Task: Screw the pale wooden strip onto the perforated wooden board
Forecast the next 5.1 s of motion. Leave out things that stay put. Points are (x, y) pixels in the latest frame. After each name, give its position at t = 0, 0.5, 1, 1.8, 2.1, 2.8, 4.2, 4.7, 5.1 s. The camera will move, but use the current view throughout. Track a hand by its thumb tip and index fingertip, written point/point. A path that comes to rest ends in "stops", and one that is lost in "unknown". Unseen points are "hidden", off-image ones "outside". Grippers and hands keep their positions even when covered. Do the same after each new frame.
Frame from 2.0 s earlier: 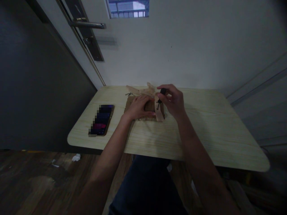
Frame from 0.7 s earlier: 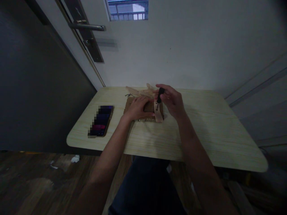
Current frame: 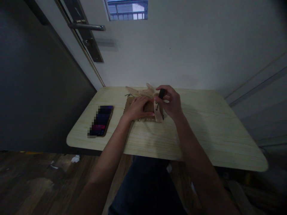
right hand: (154, 99)/(156, 91) (161, 94)/(156, 87) (155, 98)/(161, 90) (162, 94)/(158, 87) (155, 98)/(160, 91) (158, 96)/(157, 89) (155, 96)/(161, 90) (160, 97)/(155, 87) (155, 98)/(157, 90)

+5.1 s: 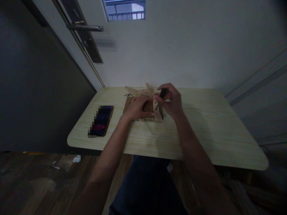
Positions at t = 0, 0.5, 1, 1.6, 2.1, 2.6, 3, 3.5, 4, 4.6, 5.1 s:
right hand: (154, 98)/(157, 90) (158, 98)/(156, 84) (153, 99)/(153, 88) (154, 99)/(155, 87) (155, 97)/(155, 90) (159, 96)/(157, 86) (153, 98)/(158, 89) (163, 95)/(156, 85) (153, 99)/(156, 89) (161, 93)/(156, 88) (155, 95)/(158, 94)

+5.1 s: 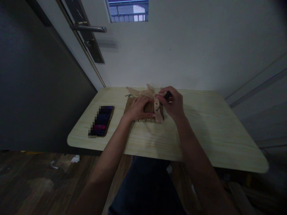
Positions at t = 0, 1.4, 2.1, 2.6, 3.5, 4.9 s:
small black-handled screwdriver: (166, 97) (161, 97) (163, 97) (162, 96) stops
right hand: (157, 96)/(159, 95) (164, 95)/(157, 87) (157, 97)/(157, 90) (157, 97)/(161, 90) (157, 98)/(160, 88) (161, 97)/(159, 88)

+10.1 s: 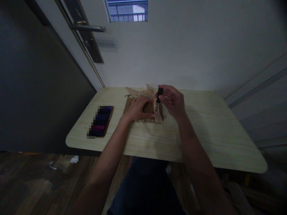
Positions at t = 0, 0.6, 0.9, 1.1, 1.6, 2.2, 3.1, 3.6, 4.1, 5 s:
right hand: (158, 98)/(158, 88) (159, 97)/(165, 90) (156, 99)/(158, 89) (155, 99)/(161, 91) (159, 95)/(159, 90) (155, 98)/(163, 90) (156, 99)/(161, 89) (161, 97)/(157, 86) (156, 97)/(161, 90) (159, 96)/(158, 91)

